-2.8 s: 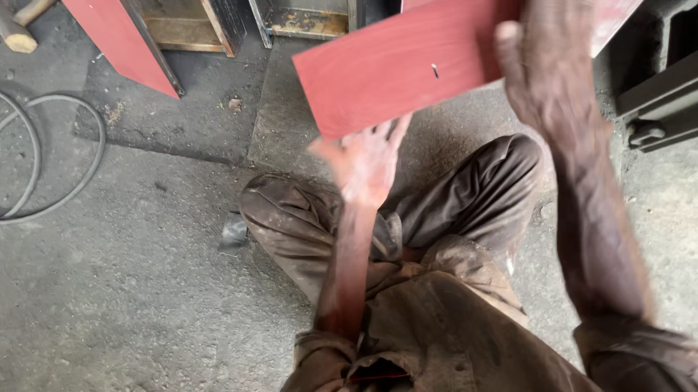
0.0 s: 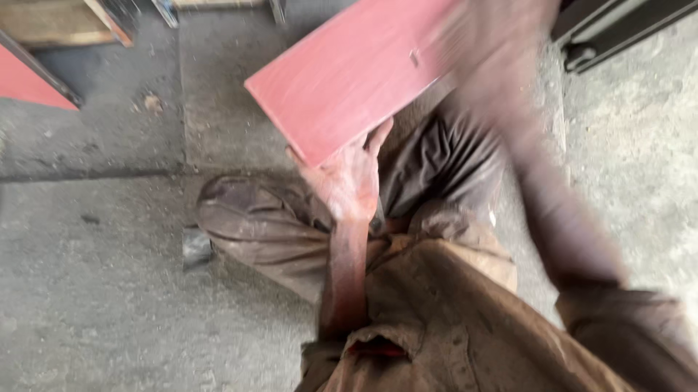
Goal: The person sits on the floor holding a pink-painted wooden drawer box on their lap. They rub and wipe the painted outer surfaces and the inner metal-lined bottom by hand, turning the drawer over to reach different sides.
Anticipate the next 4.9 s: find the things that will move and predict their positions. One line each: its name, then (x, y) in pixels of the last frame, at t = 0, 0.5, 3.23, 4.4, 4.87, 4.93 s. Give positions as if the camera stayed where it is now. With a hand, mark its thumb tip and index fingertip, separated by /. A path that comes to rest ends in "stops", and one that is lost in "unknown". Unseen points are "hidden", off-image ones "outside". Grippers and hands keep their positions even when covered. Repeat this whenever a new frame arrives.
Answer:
metal drawer with pink front: hidden (391, 69) (393, 38) (358, 36) outside outside

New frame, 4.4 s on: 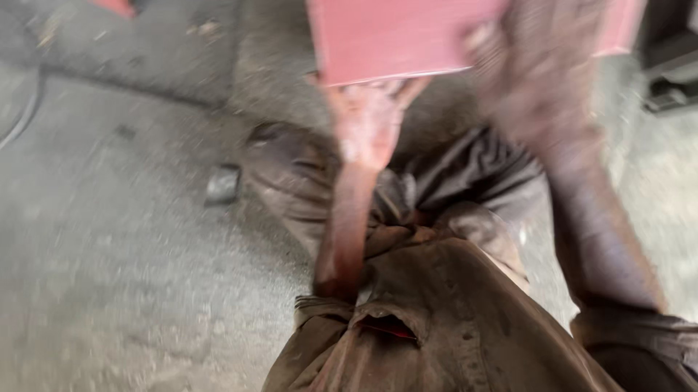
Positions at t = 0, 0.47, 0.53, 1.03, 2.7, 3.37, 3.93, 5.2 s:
metal drawer with pink front: (436, 33) outside outside outside (435, 1) (432, 15) outside outside
left hand: (309, 89)/(356, 42) (333, 87)/(373, 31) (323, 102)/(349, 36) (292, 69)/(342, 14) (314, 64)/(372, 19) (284, 76)/(327, 29) (284, 55)/(335, 13) (296, 23)/outside

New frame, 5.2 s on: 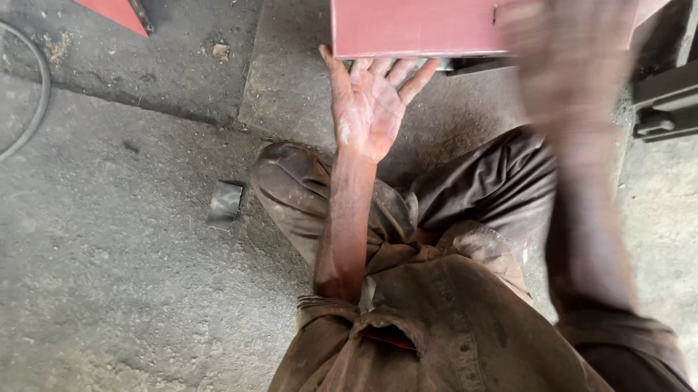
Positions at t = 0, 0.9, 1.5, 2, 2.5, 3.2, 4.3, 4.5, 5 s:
metal drawer with pink front: (458, 27) (457, 8) outside (444, 3) outside outside outside outside outside
left hand: (317, 61)/(373, 15) outside outside outside outside (421, 21)/(427, 5) (430, 33)/(442, 26) (429, 23)/(447, 16) (464, 36)/(484, 29)

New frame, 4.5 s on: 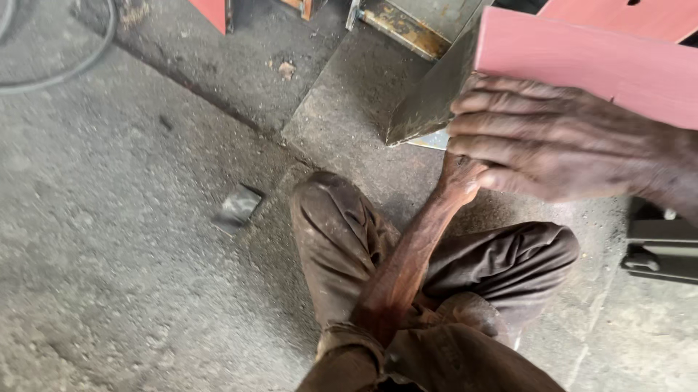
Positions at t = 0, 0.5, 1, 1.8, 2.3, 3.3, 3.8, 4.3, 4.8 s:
metal drawer with pink front: (534, 71) (524, 103) (514, 100) (533, 117) (553, 103) (548, 115) (481, 107) (412, 89) (430, 96)
small sandpaper piece: (471, 83) (494, 76) (525, 66) hidden hidden (613, 180) (575, 186) (559, 166) (473, 157)
left hand: (487, 125)/(502, 125) (512, 145)/(527, 145) (539, 162)/(550, 163) (540, 171)/(557, 170) (533, 178)/(542, 175) (489, 163)/(491, 139) (534, 173)/(624, 73) (405, 126)/(429, 25) (426, 140)/(446, 21)
right hand: (499, 121)/(475, 80) (510, 122)/(486, 70) (523, 161)/(503, 118) (517, 134)/(506, 73) (518, 212)/(505, 145) (681, 190)/(650, 156) (576, 183)/(601, 155) (550, 189)/(582, 143) (482, 192)/(491, 108)

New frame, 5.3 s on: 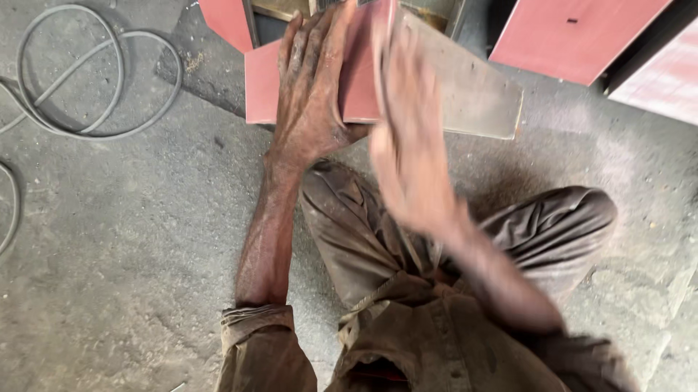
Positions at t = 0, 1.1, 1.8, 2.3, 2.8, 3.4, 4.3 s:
metal drawer with pink front: (376, 71) (370, 80) (381, 104) (363, 111) (332, 114) (343, 103) (366, 113)
small sandpaper piece: (382, 71) (377, 99) (467, 101) (464, 117) (472, 116) (482, 115) hidden
left hand: (379, 126)/(336, 15) (356, 119)/(313, 36) (323, 150)/(265, 65) (313, 146)/(259, 63) (281, 146)/(254, 79) (294, 138)/(239, 60) (313, 134)/(257, 63)
right hand: (392, 138)/(398, 68) (375, 139)/(378, 88) (468, 117)/(489, 84) (463, 127)/(475, 93) (485, 131)/(493, 108) (482, 113)/(493, 83) (458, 125)/(482, 90)

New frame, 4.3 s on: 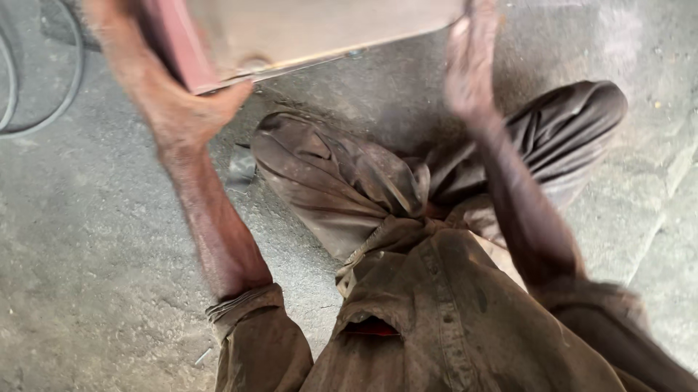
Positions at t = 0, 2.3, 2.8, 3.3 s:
metal drawer with pink front: (311, 33) (514, 27) outside outside
right hand: (431, 26)/outside (539, 54)/(560, 15) (496, 32)/(525, 7) (499, 50)/(528, 14)

